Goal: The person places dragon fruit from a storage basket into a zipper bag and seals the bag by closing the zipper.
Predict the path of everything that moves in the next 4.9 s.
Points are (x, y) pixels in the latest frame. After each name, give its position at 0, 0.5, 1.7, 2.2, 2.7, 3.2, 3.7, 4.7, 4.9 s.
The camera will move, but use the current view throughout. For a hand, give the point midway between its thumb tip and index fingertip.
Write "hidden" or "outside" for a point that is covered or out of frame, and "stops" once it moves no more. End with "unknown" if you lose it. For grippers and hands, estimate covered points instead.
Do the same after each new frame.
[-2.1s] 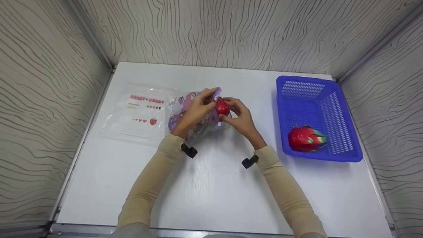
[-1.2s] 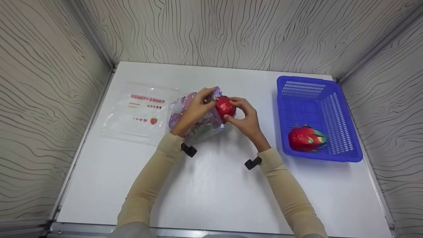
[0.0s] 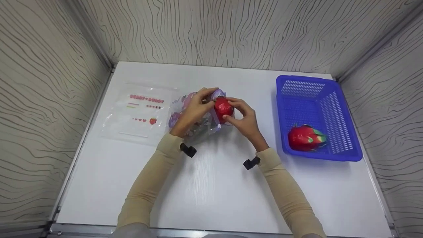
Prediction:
patterned zipper bag with purple seal: (194, 116) (195, 115) (197, 113) (197, 113) (197, 113) (199, 117) (200, 120) (208, 118) (209, 118)
left hand: (222, 102) (225, 103) (231, 107) (234, 110) (234, 110) (230, 109) (230, 113) (230, 101) (231, 100)
right hand: (230, 115) (227, 110) (228, 110) (228, 112) (227, 114) (227, 117) (233, 126) (231, 143) (229, 144)

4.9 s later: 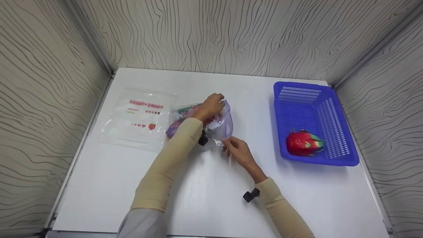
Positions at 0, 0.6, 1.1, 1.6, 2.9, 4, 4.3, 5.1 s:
patterned zipper bag with purple seal: (208, 124) (208, 124) (208, 125) (208, 123) (216, 121) (216, 115) stops
left hand: (229, 106) (231, 107) (228, 106) (221, 99) (195, 89) (184, 92) stops
right hand: (228, 149) (228, 151) (232, 151) (239, 146) (262, 114) (261, 102) (260, 102) (257, 103)

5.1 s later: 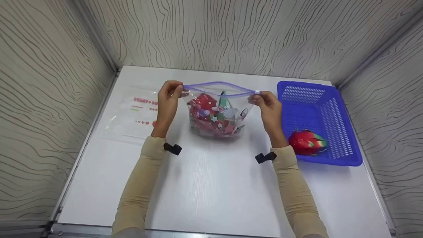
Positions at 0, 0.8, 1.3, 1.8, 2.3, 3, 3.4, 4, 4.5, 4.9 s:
left hand: (187, 91) (190, 81) (240, 77) (260, 82) (266, 87) (261, 96) (260, 97) (259, 97) (259, 100) (258, 102)

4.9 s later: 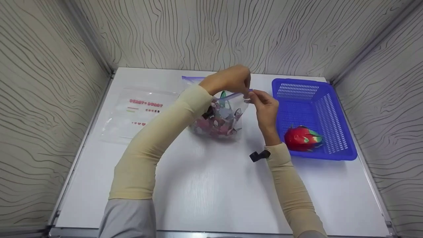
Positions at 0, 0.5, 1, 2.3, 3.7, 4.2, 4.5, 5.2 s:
left hand: (253, 99) (251, 97) (249, 98) (238, 100) (222, 100) (223, 100) (223, 101) (220, 99)

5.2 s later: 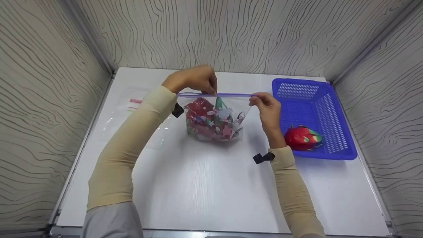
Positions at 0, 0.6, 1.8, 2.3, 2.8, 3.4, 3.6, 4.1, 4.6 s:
left hand: (220, 99) (215, 98) (204, 97) (199, 97) (196, 96) stops
right hand: (258, 103) (258, 102) (260, 103) (260, 103) (261, 103) (264, 102) stops

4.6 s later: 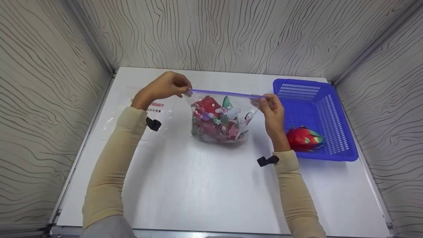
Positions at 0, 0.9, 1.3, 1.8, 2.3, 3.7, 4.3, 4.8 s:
patterned zipper bag with purple seal: (221, 117) (221, 119) (221, 120) (221, 121) (221, 120) (225, 116) (230, 109) (230, 102)
red dragon fruit: (206, 110) (206, 113) (206, 114) (205, 115) (205, 115) (211, 111) (216, 106) (216, 101)
left hand: (195, 96) (200, 111) (204, 119) (206, 126) (206, 127) (210, 123) (215, 120) (217, 112)
right hand: (266, 104) (257, 107) (256, 108) (251, 116) (243, 131) (243, 132) (249, 126) (251, 116)

